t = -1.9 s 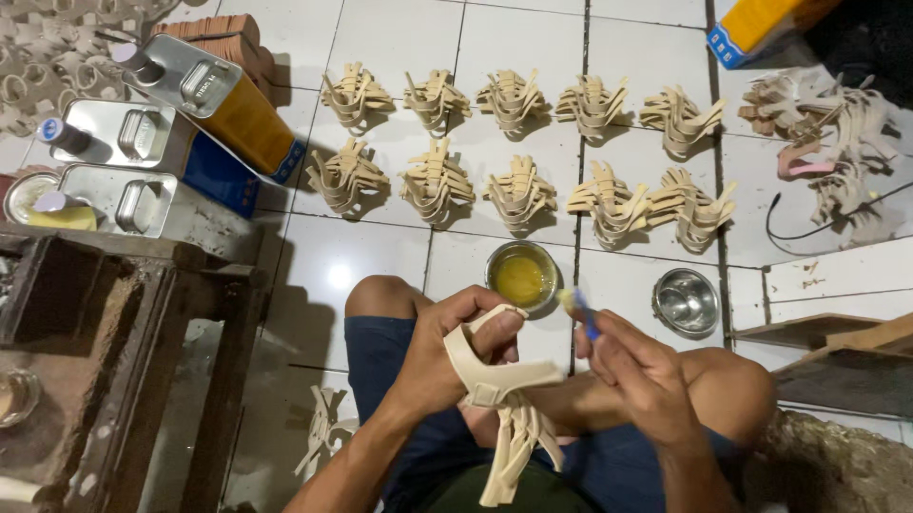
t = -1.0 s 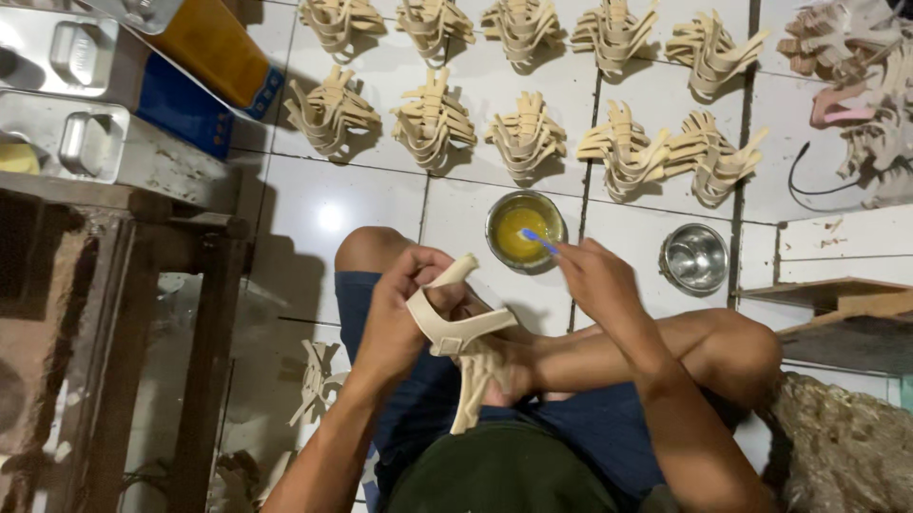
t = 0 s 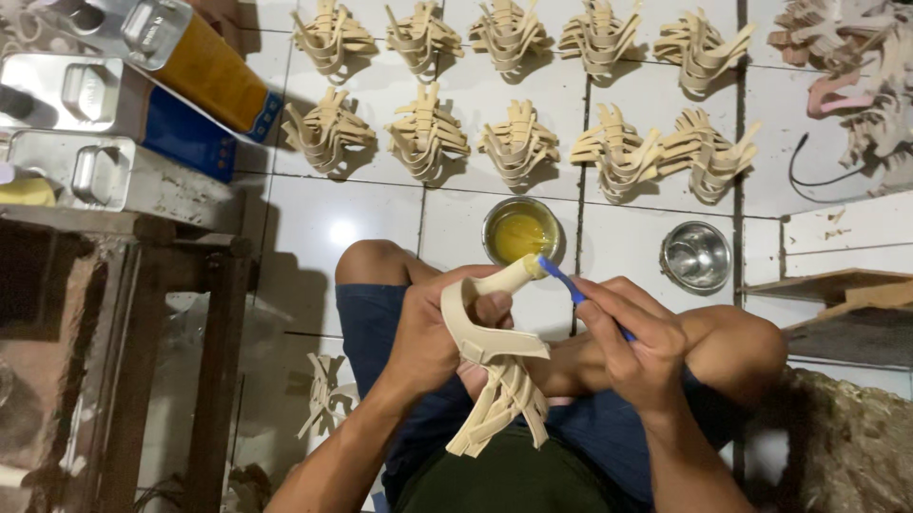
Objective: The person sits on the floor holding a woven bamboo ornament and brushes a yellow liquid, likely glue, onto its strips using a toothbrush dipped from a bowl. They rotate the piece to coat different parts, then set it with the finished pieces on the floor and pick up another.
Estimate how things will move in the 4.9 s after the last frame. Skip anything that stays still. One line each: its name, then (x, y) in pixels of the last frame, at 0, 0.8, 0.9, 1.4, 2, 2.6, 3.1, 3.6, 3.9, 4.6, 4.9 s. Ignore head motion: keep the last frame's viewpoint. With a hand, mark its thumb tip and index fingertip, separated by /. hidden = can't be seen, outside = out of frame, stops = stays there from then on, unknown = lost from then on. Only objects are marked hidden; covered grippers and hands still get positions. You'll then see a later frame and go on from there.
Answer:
blue toothbrush: (571, 288) (603, 262) (577, 275) (588, 280) (668, 276) (597, 321) (618, 302) (582, 306) (565, 316) (590, 304) (584, 311)
cream woven strip piece: (496, 363) (511, 335) (519, 341) (523, 340) (535, 342) (517, 335) (521, 337) (534, 383) (530, 379) (523, 378) (521, 380)
left hand: (500, 294)/(514, 277) (509, 336)/(509, 306) (517, 349)/(519, 319) (523, 334)/(528, 327) (531, 357)/(545, 338) (517, 334)/(521, 329) (523, 328)/(529, 345) (538, 388)/(544, 367) (535, 386)/(544, 358) (524, 372)/(531, 347) (526, 376)/(534, 343)
right hand: (587, 302)/(582, 273) (596, 292)/(581, 272) (580, 305)/(563, 296) (560, 311)/(566, 310) (627, 296)/(612, 285) (560, 344)/(563, 332) (591, 328)/(583, 313) (567, 341)/(562, 322) (550, 347)/(549, 330) (565, 341)/(556, 323) (547, 340)/(558, 340)

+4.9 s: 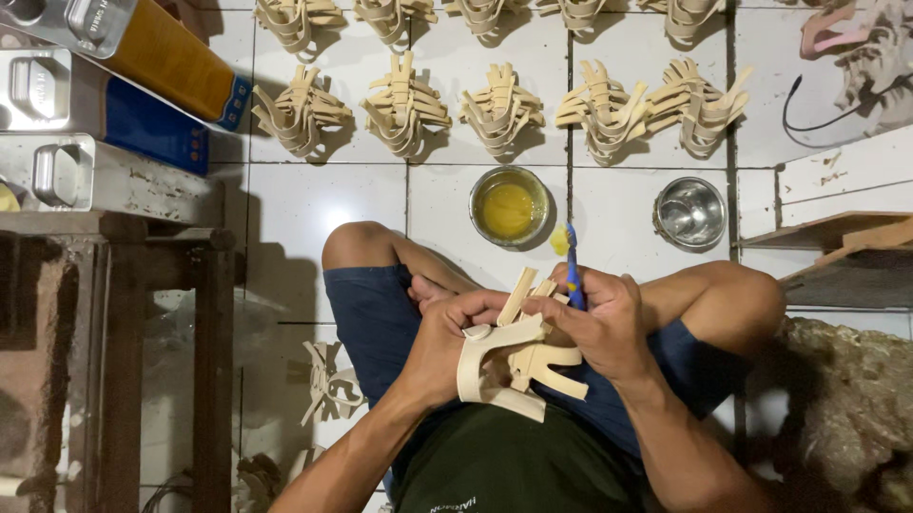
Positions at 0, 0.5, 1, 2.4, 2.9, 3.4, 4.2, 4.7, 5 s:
blue toothbrush: (573, 269) (565, 280) (551, 271) (545, 266) (568, 236) (562, 280) (590, 252) (550, 266) (547, 259)
cream woven strip piece: (514, 345) (497, 341) (498, 345) (489, 322) (485, 323) (476, 324) (489, 338) (463, 332) (469, 328)
left hand: (518, 340)/(525, 306) (499, 333)/(499, 287) (497, 334)/(502, 284) (494, 308)/(491, 282) (494, 321)/(490, 276) (471, 327)/(462, 275) (453, 306)/(484, 285) (479, 324)/(489, 276) (477, 325)/(491, 275)
right hand: (538, 302)/(548, 302) (591, 296)/(574, 268) (583, 282)/(570, 258) (574, 279)/(564, 250) (578, 264)/(574, 232) (588, 293)/(573, 265) (548, 294)/(548, 279) (572, 283)/(558, 255) (570, 281)/(556, 253)

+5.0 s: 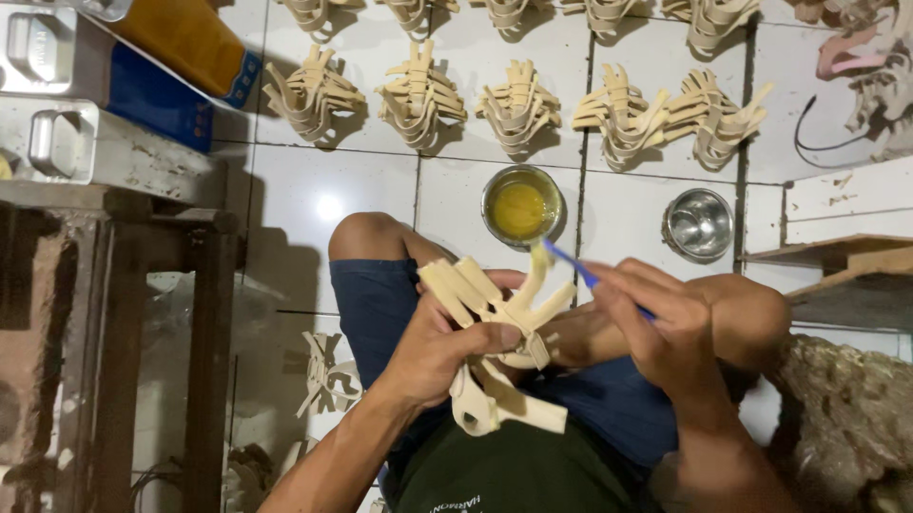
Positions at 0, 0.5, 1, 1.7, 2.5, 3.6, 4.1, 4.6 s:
blue toothbrush: (581, 269) (601, 268) (605, 270) (566, 298) (591, 262) (643, 252) (599, 256) (520, 199)
cream woven strip piece: (499, 336) (490, 328) (476, 297) (485, 318) (472, 294) (459, 281) (457, 284) (394, 251)
left hand: (510, 334)/(523, 282) (498, 326)/(530, 281) (477, 276)/(500, 259) (509, 317)/(513, 315) (487, 280)/(487, 245) (446, 250)/(468, 218) (441, 258)/(464, 224) (396, 246)/(431, 243)
right hand: (604, 293)/(591, 263) (613, 287)/(603, 258) (625, 291)/(616, 266) (543, 316)/(550, 312) (602, 290)/(598, 261) (660, 286)/(645, 263) (622, 291)/(612, 269) (545, 224)/(538, 209)

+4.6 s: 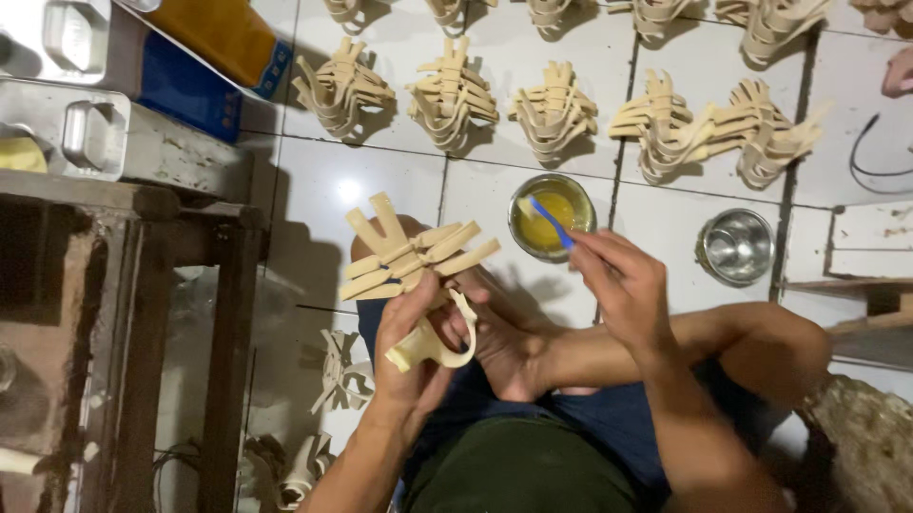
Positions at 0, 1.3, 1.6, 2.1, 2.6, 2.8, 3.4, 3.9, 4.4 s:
blue toothbrush: (553, 224) (661, 292) (621, 285) (776, 258) (578, 336) (596, 323) (599, 238) outside outside
cream woven strip piece: (421, 278) (450, 254) (455, 246) (450, 244) (528, 251) (546, 240) (575, 171) outside outside
left hand: (423, 274)/(460, 271) (547, 277)/(521, 262) (558, 279)/(530, 265) (538, 277)/(522, 260) (566, 248)/(577, 249) (555, 259)/(565, 239) (394, 220)/(394, 211) (391, 190)/(388, 188) (382, 178)/(379, 175)
right hand: (579, 253)/(572, 235) (682, 320)/(673, 292) (639, 307)/(638, 284) (732, 286)/(735, 262) (579, 338)/(583, 313) (586, 321)/(593, 306) (574, 243)/(583, 229) outside outside

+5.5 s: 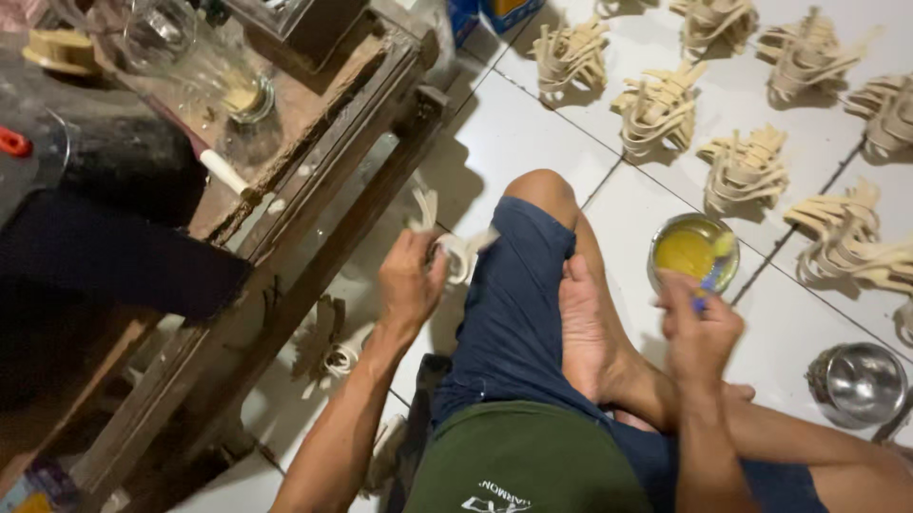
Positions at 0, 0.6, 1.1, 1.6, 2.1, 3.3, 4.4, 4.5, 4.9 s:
blue toothbrush: (712, 275) (716, 329) (707, 391) (780, 344) (815, 314) (819, 343) (812, 418) outside (769, 374)
cream woven strip piece: (449, 242) (590, 346) (637, 329) (646, 336) (652, 324) (637, 330) (641, 351) (642, 365) (629, 397)
left hand: (439, 255)/(437, 243) (584, 327)/(600, 308) (648, 341)/(661, 320) (691, 329)/(695, 315) (704, 272)/(710, 232) (708, 334)/(730, 291) (719, 369)/(764, 372) (722, 385)/(761, 387) (713, 432)/(749, 435)
right hand: (672, 276)/(665, 275) (667, 362)/(653, 332) (673, 371)/(699, 352) (715, 344)/(736, 340) (760, 320)/(764, 304) (737, 334)/(742, 334) (755, 381)/(758, 391) (856, 398)/(847, 391) (723, 385)/(732, 384)

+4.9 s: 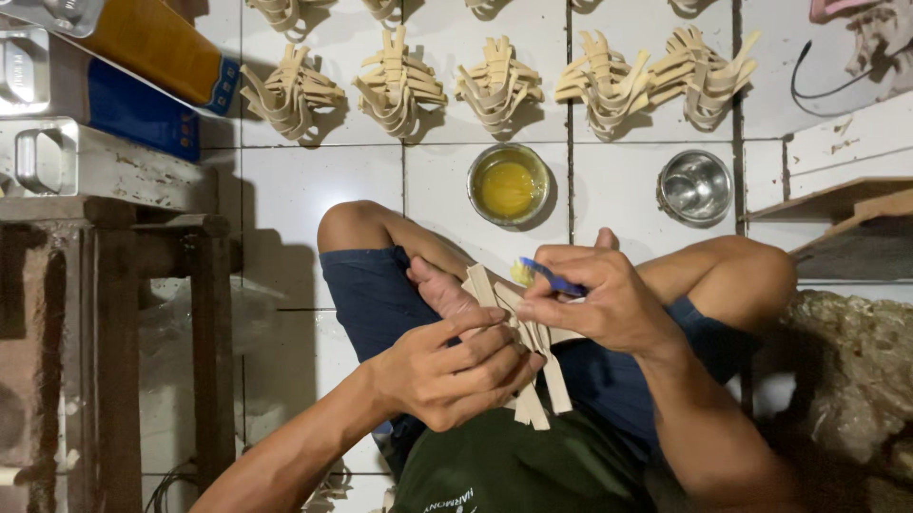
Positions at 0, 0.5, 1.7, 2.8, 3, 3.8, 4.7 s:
blue toothbrush: (548, 276) (591, 299) (617, 239) (635, 201) (580, 200) (541, 226) (513, 176)
cream woven strip piece: (521, 339) (497, 297) (501, 297) (481, 299) (479, 334) (461, 316) (392, 294)
left hand: (516, 370)/(532, 358) (498, 326)/(503, 326) (491, 300)/(490, 274) (446, 260)/(459, 249) (469, 266)/(490, 255) (444, 235)/(456, 244) (347, 244)/(366, 235)
right hand: (523, 311)/(532, 303) (547, 323)/(543, 317) (578, 273)/(566, 237) (592, 221)/(567, 212) (546, 231)/(525, 231) (544, 252)/(520, 228) (523, 179)/(523, 180)

